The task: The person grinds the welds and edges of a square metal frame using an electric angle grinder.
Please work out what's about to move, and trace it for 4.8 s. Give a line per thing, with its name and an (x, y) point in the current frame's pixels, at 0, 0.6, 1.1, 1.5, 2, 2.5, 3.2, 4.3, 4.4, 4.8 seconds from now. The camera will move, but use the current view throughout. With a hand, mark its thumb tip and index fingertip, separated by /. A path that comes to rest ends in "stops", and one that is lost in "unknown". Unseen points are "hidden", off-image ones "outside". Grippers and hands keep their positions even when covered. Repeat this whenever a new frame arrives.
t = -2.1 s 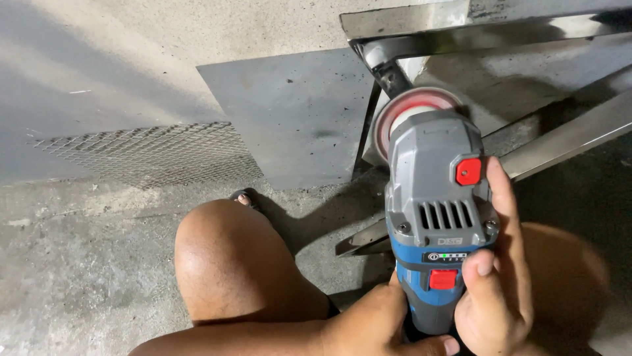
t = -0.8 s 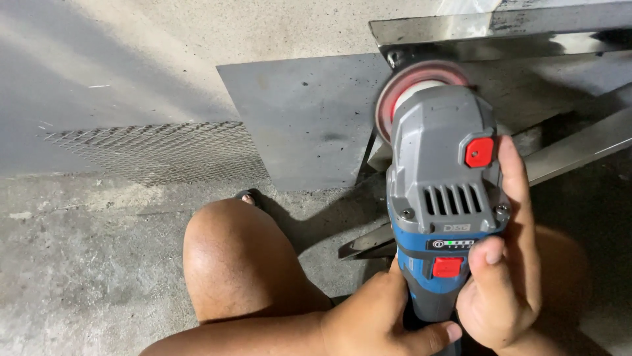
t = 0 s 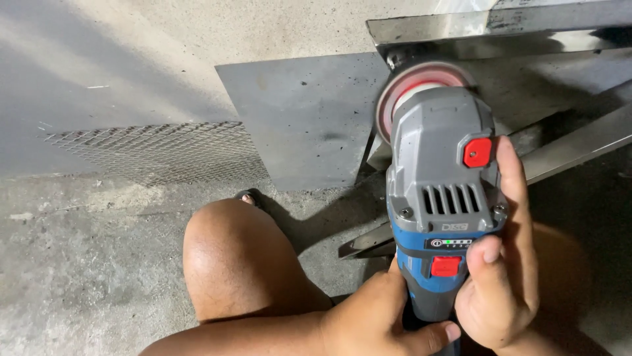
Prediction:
blue and gray angle grinder: (445, 199) (443, 199) (448, 208) (449, 201) (449, 204) (451, 204) (452, 203) (451, 202) (453, 204) (457, 205)
left hand: (444, 338)/(448, 245) (450, 333)/(450, 249) (451, 340)/(455, 262) (451, 335)/(454, 255) stops
right hand: (483, 246)/(497, 145) (483, 244)/(497, 144) (488, 250)/(499, 157) (489, 246)/(500, 148) (489, 248)/(502, 149) (490, 249)/(503, 152) (490, 251)/(505, 149) (488, 250)/(504, 149) (489, 251)/(504, 152) (491, 252)/(509, 154)

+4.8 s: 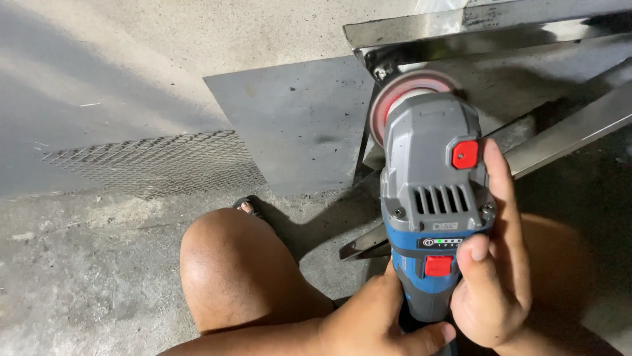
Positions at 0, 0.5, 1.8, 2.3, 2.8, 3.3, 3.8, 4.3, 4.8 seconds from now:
blue and gray angle grinder: (437, 200) (423, 199) (432, 196) (441, 206) (437, 202) (423, 197) (429, 202) stops
right hand: (468, 245)/(485, 146) (454, 243)/(473, 146) (464, 244)/(483, 142) (467, 250)/(492, 157) (465, 246)/(487, 152) (451, 244)/(469, 141) (460, 248)/(475, 148) stops

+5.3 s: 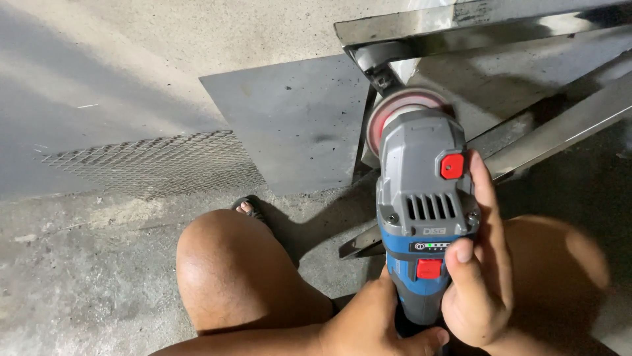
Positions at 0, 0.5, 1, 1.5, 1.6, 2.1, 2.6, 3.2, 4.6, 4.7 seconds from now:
blue and gray angle grinder: (428, 207) (432, 199) (435, 202) (443, 204) (443, 201) (429, 195) (436, 203) (447, 208) (414, 205) (414, 202)
left hand: (432, 339)/(431, 255) (438, 335)/(436, 252) (437, 339)/(437, 251) (443, 346)/(435, 248) (441, 347)/(433, 246) (434, 339)/(434, 247) (437, 345)/(434, 249) (444, 347)/(438, 253) (431, 336)/(425, 252) (431, 336)/(425, 252)
right hand: (453, 250)/(469, 158) (459, 243)/(475, 147) (464, 247)/(480, 147) (473, 246)/(484, 152) (473, 243)/(485, 148) (460, 240)/(473, 139) (465, 246)/(479, 150) (475, 249)/(486, 162) (436, 246)/(457, 157) (435, 242)/(456, 153)

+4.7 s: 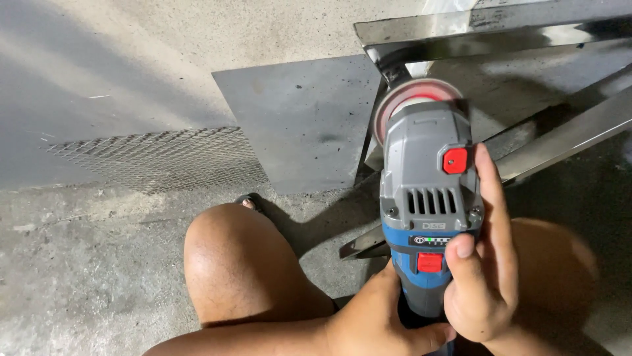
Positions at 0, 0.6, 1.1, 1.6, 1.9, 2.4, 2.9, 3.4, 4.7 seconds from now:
blue and gray angle grinder: (430, 201) (426, 199) (431, 205) (440, 209) (439, 204) (434, 200) (445, 204) (442, 199) (432, 201)
left hand: (443, 336)/(438, 252) (442, 334)/(437, 249) (442, 340)/(444, 256) (448, 344)/(448, 259) (450, 341)/(449, 253) (448, 336)/(449, 253) (453, 343)/(451, 254) (450, 340)/(446, 247) (437, 344)/(440, 254)
right hand: (455, 241)/(476, 153) (460, 236)/(476, 150) (463, 240)/(475, 157) (473, 241)/(483, 165) (475, 238)/(483, 158) (472, 233)/(479, 151) (482, 238)/(487, 156) (478, 235)/(485, 149) (465, 236)/(477, 144)

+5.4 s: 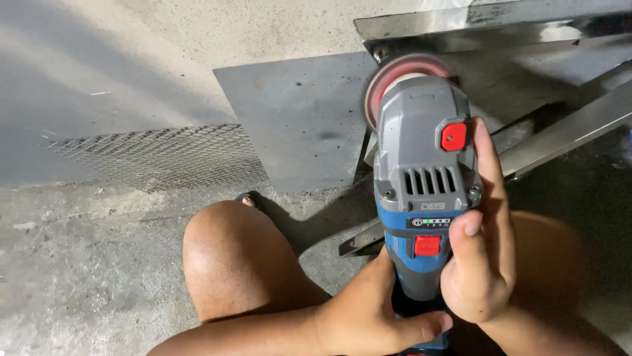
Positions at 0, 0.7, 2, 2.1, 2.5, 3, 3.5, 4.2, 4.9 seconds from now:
blue and gray angle grinder: (427, 182) (447, 197) (437, 188) (439, 188) (440, 184) (435, 181) (439, 184) (434, 184) (447, 195)
left hand: (438, 327)/(438, 238) (446, 338)/(443, 250) (439, 331)/(440, 242) (439, 333)/(439, 242) (440, 333)/(437, 239) (438, 330)/(438, 237) (436, 336)/(435, 239) (433, 330)/(433, 240) (439, 338)/(434, 248)
right hand: (465, 218)/(475, 126) (480, 232)/(489, 147) (471, 222)/(481, 127) (471, 223)/(482, 128) (472, 218)/(481, 124) (466, 216)/(480, 123) (469, 220)/(483, 125) (466, 219)/(485, 127) (478, 229)/(492, 145)

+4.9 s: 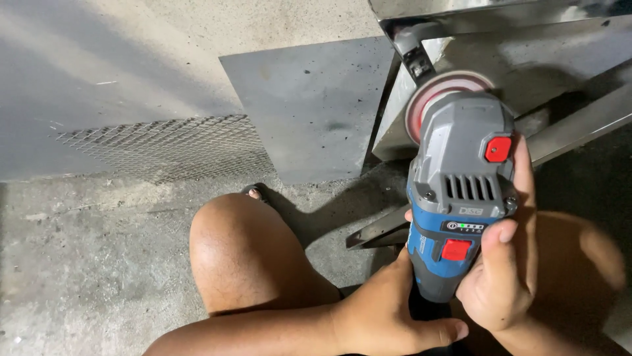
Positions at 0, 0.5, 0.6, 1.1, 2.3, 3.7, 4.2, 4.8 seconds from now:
blue and gray angle grinder: (462, 188) (455, 183) (451, 180) (457, 196) (454, 200) (456, 195) (452, 185) (462, 192)
left hand: (453, 333)/(446, 243) (454, 329)/(450, 236) (451, 325)/(447, 235) (449, 335)/(446, 249) (380, 281)/(374, 246) (388, 279)/(377, 240) (391, 272)/(383, 229) (385, 275)/(376, 231)
right hand: (497, 224)/(510, 136) (491, 217)/(502, 123) (488, 215)/(497, 121) (489, 232)/(512, 144) (433, 231)/(441, 182) (451, 226)/(431, 179) (440, 220)/(440, 165) (463, 224)/(444, 175)

